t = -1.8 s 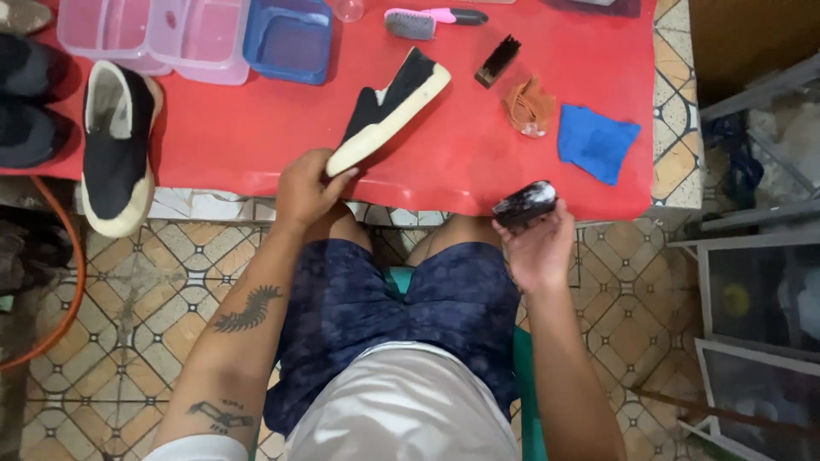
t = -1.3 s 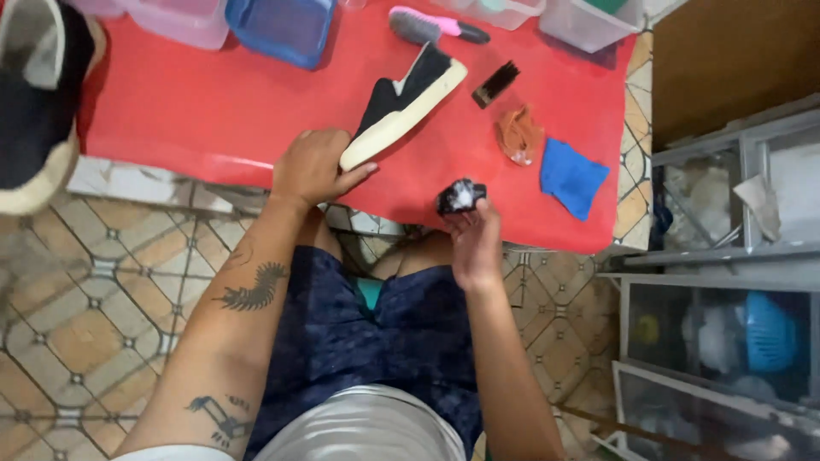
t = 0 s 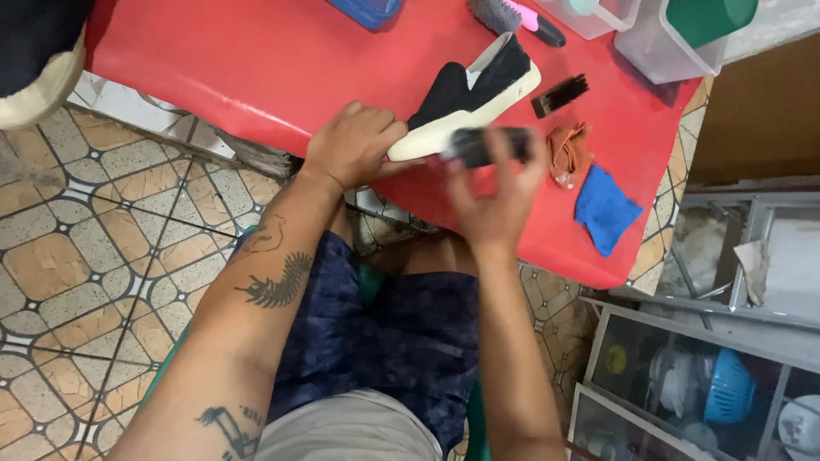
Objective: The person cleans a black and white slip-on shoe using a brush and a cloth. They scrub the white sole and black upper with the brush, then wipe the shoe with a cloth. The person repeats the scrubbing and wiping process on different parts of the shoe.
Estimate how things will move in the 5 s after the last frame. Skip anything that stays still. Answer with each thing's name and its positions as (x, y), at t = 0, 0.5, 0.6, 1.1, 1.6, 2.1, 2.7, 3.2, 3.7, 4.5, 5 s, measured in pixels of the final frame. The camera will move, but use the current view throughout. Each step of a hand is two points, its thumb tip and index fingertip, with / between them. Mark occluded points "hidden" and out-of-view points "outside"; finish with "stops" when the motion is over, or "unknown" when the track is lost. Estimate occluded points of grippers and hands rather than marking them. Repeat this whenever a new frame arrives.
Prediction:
black slip-on shoe with white sole: (466, 99) (464, 96) (467, 97) (464, 95) (464, 95) (453, 106) (447, 114) (461, 109) (445, 118) (467, 100) (469, 100)
black block scrub brush: (491, 146) (464, 147) (479, 141) (441, 149) (496, 123) outside outside outside outside (458, 157) (505, 134)
left hand: (419, 160)/(395, 134) (416, 160)/(393, 136) (419, 160)/(395, 135) (401, 168)/(396, 133) (414, 160)/(398, 134) (419, 161)/(395, 145) (419, 166)/(404, 140) (417, 166)/(404, 140) (416, 169)/(407, 139) (413, 164)/(397, 137) (413, 161)/(394, 140)
right hand: (452, 165)/(487, 129) (429, 171)/(456, 126) (443, 165)/(474, 117) (409, 178)/(429, 128) (455, 145)/(488, 102) outside outside outside outside (423, 180)/(461, 138) (467, 152)/(509, 113)

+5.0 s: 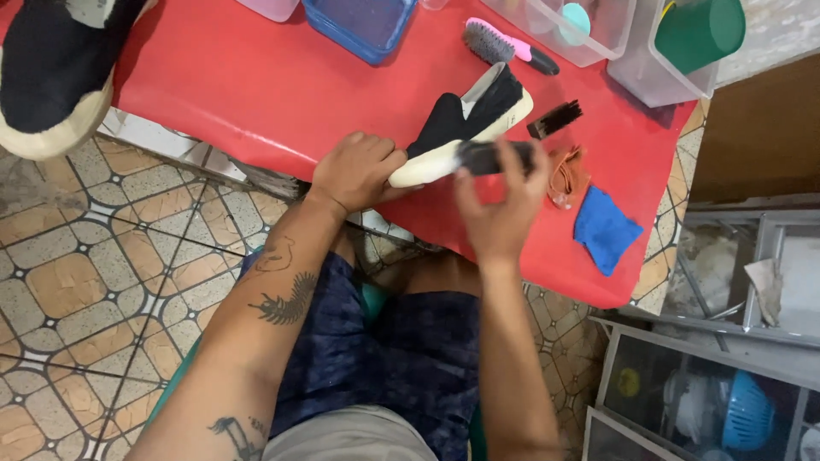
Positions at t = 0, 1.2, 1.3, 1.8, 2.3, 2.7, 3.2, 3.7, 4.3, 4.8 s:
black block scrub brush: (496, 158) (483, 147) (439, 158) (474, 139) (454, 138) (499, 151) (456, 168) (442, 174) (427, 163) (444, 142)
right hand: (461, 174)/(498, 138) (444, 170)/(475, 121) (410, 191)/(427, 135) (439, 161)/(467, 114) (423, 155)/(443, 115) (464, 166)/(503, 135) (423, 192)/(449, 153) (410, 198)/(435, 161) (403, 193)/(410, 140) (412, 167)/(427, 121)

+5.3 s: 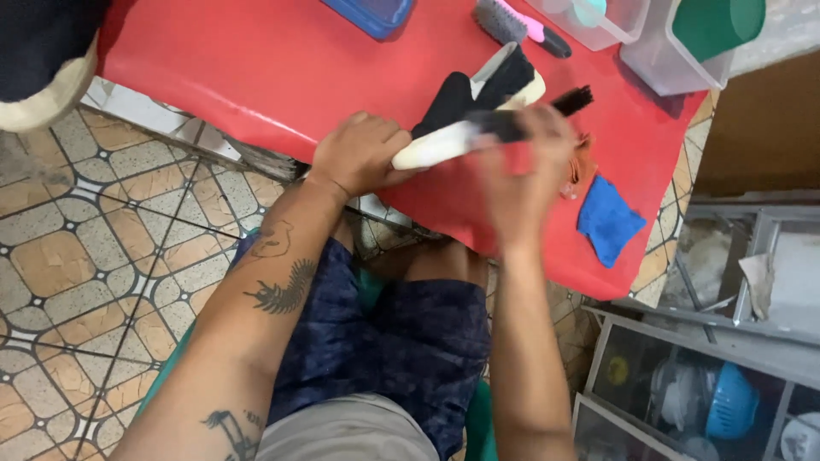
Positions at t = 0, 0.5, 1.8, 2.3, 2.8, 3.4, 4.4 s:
black block scrub brush: (504, 125) (509, 132) (552, 156) (531, 143) (505, 144) (525, 143) (510, 146)
left hand: (420, 167)/(398, 145) (419, 168)/(398, 145) (402, 147)/(392, 104) (392, 148)/(381, 112) (387, 147)/(380, 114) (391, 144)/(386, 115) (388, 145)/(387, 115)
right hand: (482, 140)/(514, 112) (474, 151)/(507, 118) (528, 165)/(567, 151) (500, 147)/(541, 134) (473, 156)/(513, 131) (490, 153)/(531, 133) (475, 156)/(517, 131)

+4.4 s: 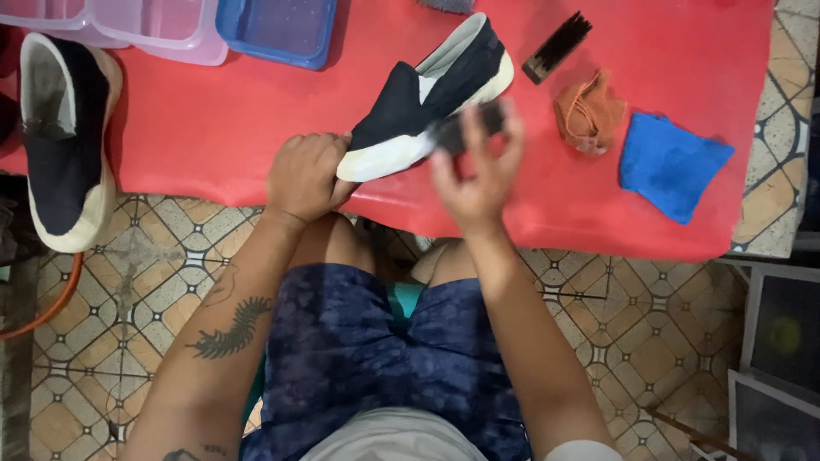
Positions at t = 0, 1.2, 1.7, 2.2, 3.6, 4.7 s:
black slip-on shoe with white sole: (424, 102) (415, 98) (412, 96) (412, 96) (406, 92) (398, 90)
black block scrub brush: (469, 128) (476, 99) (488, 82) (530, 47) (478, 92) (401, 121)
right hand: (437, 151)/(467, 111) (443, 137)/(458, 90) (455, 121)/(470, 68) (499, 73)/(518, 24) (447, 132)/(468, 80) (358, 158)/(356, 105)

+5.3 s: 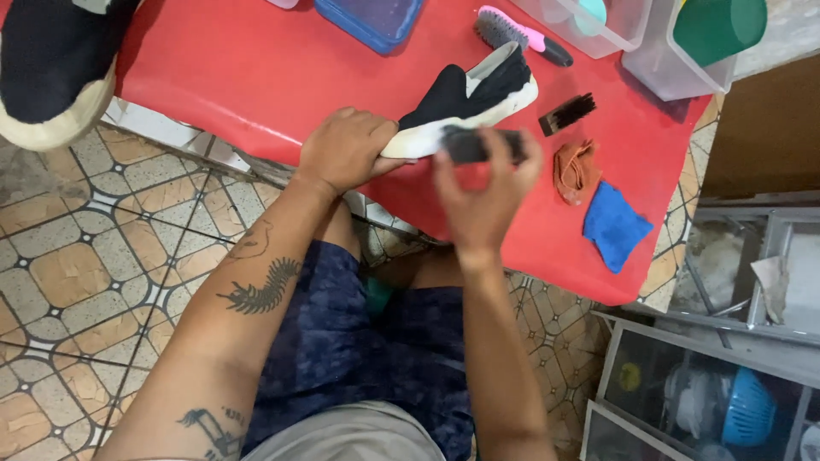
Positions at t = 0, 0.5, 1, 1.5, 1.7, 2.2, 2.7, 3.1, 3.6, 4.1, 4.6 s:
black block scrub brush: (484, 146) (463, 143) (473, 151) (504, 130) (502, 131) (516, 142) (536, 182) (536, 188) stops
orange cloth: (575, 170) (575, 170) (575, 170) (575, 170) (575, 170) (575, 170) (575, 170) (573, 164) (590, 91) (539, 76) (532, 90)
left hand: (409, 158)/(388, 134) (406, 160)/(390, 132) (408, 160)/(390, 133) (409, 160)/(393, 133) (412, 162)/(388, 141) (403, 160)/(386, 132) (402, 158)/(390, 127) (403, 156)/(377, 139) (402, 157)/(370, 145) (399, 159)/(381, 132) (403, 160)/(382, 129)
right hand: (438, 160)/(478, 129) (421, 167)/(454, 127) (429, 167)/(470, 130) (468, 152)/(500, 115) (472, 158)/(496, 122) (493, 159)/(527, 129) (566, 191)/(543, 198) (549, 175)/(594, 142) (599, 110)/(604, 79) (543, 103)/(536, 81) (526, 118)/(518, 99)

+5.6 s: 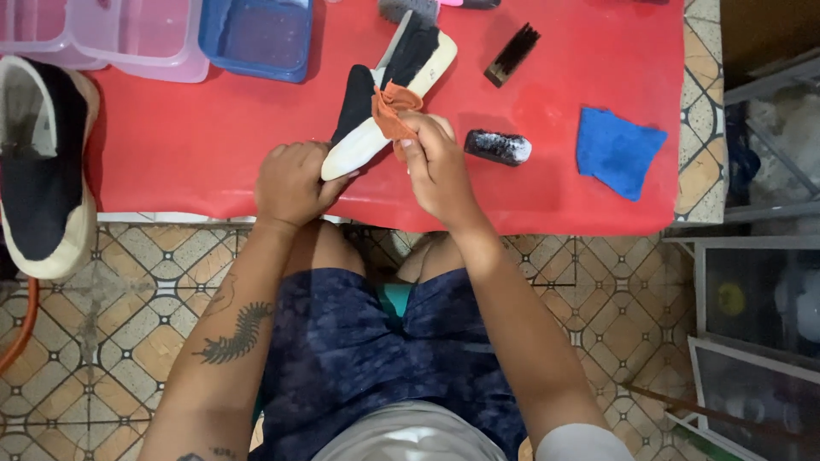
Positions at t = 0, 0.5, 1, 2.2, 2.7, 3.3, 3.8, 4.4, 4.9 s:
orange cloth: (395, 110) (380, 130) (428, 183) (420, 182) (408, 188) (438, 109) (382, 121) (441, 120) (432, 126)
right hand: (409, 133)/(393, 136) (393, 156)/(378, 158) (448, 164)/(443, 158) (429, 183)/(413, 172) (420, 205)/(402, 174) (452, 134)/(446, 93) (405, 145)/(374, 128) (456, 137)/(453, 90) (436, 146)/(445, 103)

